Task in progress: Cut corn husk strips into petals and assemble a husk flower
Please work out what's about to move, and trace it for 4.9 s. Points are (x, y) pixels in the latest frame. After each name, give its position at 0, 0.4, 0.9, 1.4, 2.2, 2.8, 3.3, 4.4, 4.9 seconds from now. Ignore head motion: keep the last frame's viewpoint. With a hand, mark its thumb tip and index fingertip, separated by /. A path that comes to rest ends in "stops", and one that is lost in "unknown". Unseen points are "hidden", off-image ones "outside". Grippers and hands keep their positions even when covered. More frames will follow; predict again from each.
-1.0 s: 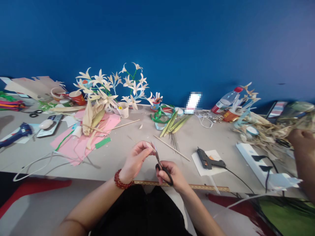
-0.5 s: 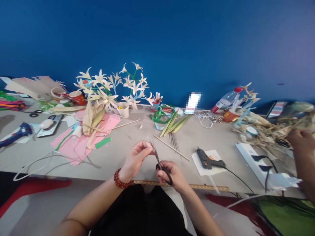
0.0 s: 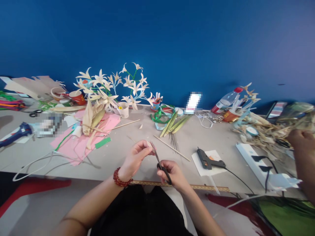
black-handled scissors: (160, 165) (160, 163) (158, 166) (157, 166) (160, 159) (161, 153) (155, 159) stops
small pale corn husk petal: (149, 144) (151, 148) (151, 151) (151, 152) (149, 152) (148, 151) (147, 148) (154, 151) (154, 153)
thin wooden stick: (172, 148) (172, 148) (172, 148) (172, 148) (172, 148) (172, 148) (169, 146) (158, 152) (152, 155)
left hand: (152, 147)/(150, 151) (154, 150)/(151, 153) (156, 155)/(152, 157) (155, 155)/(151, 157) (153, 154)/(150, 157) (149, 153)/(146, 154) (147, 150)/(145, 152) (153, 152)/(152, 154) (152, 152)/(151, 155)
right hand: (157, 172)/(163, 174) (158, 170)/(164, 173) (156, 173)/(164, 174) (156, 173)/(163, 175) (159, 163)/(167, 165) (164, 159)/(168, 157) (164, 158)/(166, 151) (154, 153)/(154, 160) (154, 152)/(152, 164)

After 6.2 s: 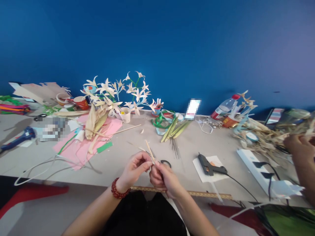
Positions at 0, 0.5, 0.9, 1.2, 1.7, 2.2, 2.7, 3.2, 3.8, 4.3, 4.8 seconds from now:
small pale corn husk petal: (153, 163) (157, 158) (154, 160) (156, 158) (149, 155) (150, 164) (155, 158) (154, 167) (155, 157) (156, 160) (153, 167)
thin wooden stick: (155, 164) (155, 162) (166, 168) (156, 165) (182, 163) (153, 165) (152, 161) (169, 158) (166, 160) (156, 165) (155, 168)
left hand: (150, 161)/(149, 163) (150, 159)/(149, 162) (148, 160)/(146, 163) (150, 159)/(148, 162) (145, 157)/(144, 160) (148, 162)/(147, 164) (148, 159)/(147, 161) (150, 165)/(148, 166) (155, 162)/(154, 159) (152, 161)/(152, 164) (151, 167)/(152, 169)
right hand: (158, 160)/(163, 177) (155, 160)/(154, 175) (169, 161)/(173, 180) (159, 159)/(157, 175) (175, 159)/(176, 179) (156, 161)/(160, 180) (151, 159)/(155, 175) (164, 159)/(163, 165) (157, 157)/(157, 160) (158, 163)/(155, 173) (155, 165)/(158, 182)

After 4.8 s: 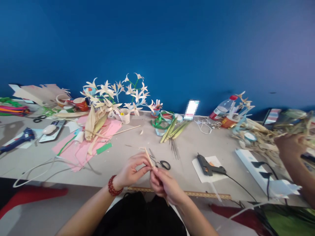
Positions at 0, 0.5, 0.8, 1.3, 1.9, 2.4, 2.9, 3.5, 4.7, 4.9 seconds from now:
small pale corn husk petal: (153, 168) (154, 160) (152, 167) (155, 162) (153, 162) (149, 161) (151, 167) (154, 158) stops
thin wooden stick: (154, 168) (155, 165) (153, 168) (154, 167) (153, 168) (178, 171) (152, 171) (164, 163) (152, 162) (151, 163)
left hand: (150, 168)/(151, 170) (148, 162)/(148, 164) (148, 166)/(150, 168) (149, 165)/(150, 166) (148, 164)/(148, 166) (145, 163)/(145, 165) (147, 167)/(149, 169) (149, 163)/(151, 165) (148, 162)/(148, 164) (149, 162)/(149, 164)
right hand: (154, 166)/(157, 182) (155, 163)/(158, 177) (154, 165)/(160, 182) (152, 164)/(157, 180) (156, 163)/(159, 180) (172, 160)/(174, 181) (153, 165)/(160, 183) (154, 163)/(156, 165) (153, 160)/(151, 172) (150, 162)/(154, 176)

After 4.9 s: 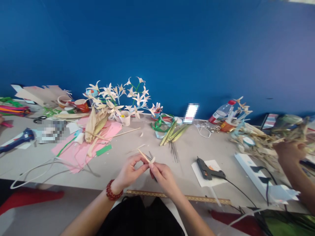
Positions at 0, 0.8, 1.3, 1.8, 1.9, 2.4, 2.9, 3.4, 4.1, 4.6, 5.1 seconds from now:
thin wooden stick: (152, 165) (151, 168) (164, 156) (156, 157) stops
left hand: (149, 164)/(149, 166) (146, 167)/(145, 168) (148, 168)/(145, 169) (149, 169)/(150, 165) (150, 169)/(151, 162) (146, 164)/(148, 166) (144, 161)/(146, 162) (147, 161)/(148, 160) (148, 160)/(151, 161) stops
right hand: (150, 164)/(154, 178) (150, 166)/(154, 181) (166, 158)/(165, 159) (155, 165)/(153, 167) (154, 164)/(154, 167) (152, 165)/(153, 169) (149, 163)/(150, 163) (154, 161)/(154, 165) stops

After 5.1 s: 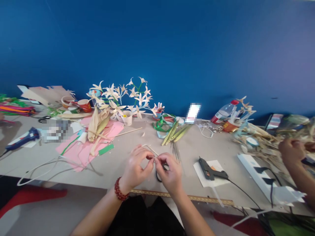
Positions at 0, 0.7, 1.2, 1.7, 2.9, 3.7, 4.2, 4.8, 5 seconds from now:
small pale corn husk petal: (155, 157) (155, 162) (153, 166) (155, 166) (152, 172) (152, 166) (153, 165) (151, 164) (148, 165)
left hand: (151, 159)/(153, 159) (151, 160)/(150, 164) (153, 165)/(150, 168) (151, 164)/(148, 171) (153, 170)/(149, 173) (150, 167)/(152, 165) (149, 168)/(152, 171) (147, 167)/(150, 171) (146, 167)/(148, 171)
right hand: (158, 160)/(157, 164) (159, 165)/(156, 160) (157, 171)/(152, 168) (174, 162)/(173, 160) (155, 172)/(156, 175) (158, 169)/(154, 169) (159, 167)/(156, 168) (155, 165)/(151, 165) (163, 161)/(161, 160)

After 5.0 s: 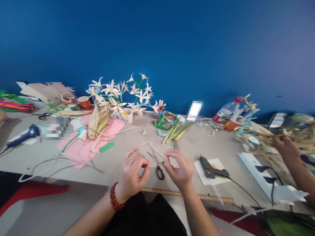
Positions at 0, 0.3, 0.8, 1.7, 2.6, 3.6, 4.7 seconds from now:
right hand: (165, 159)/(162, 158) (156, 164)/(154, 165) (157, 162)/(156, 162) (162, 160)/(160, 159) (163, 157)/(160, 160) (163, 159)/(161, 163) (152, 175)/(152, 163)

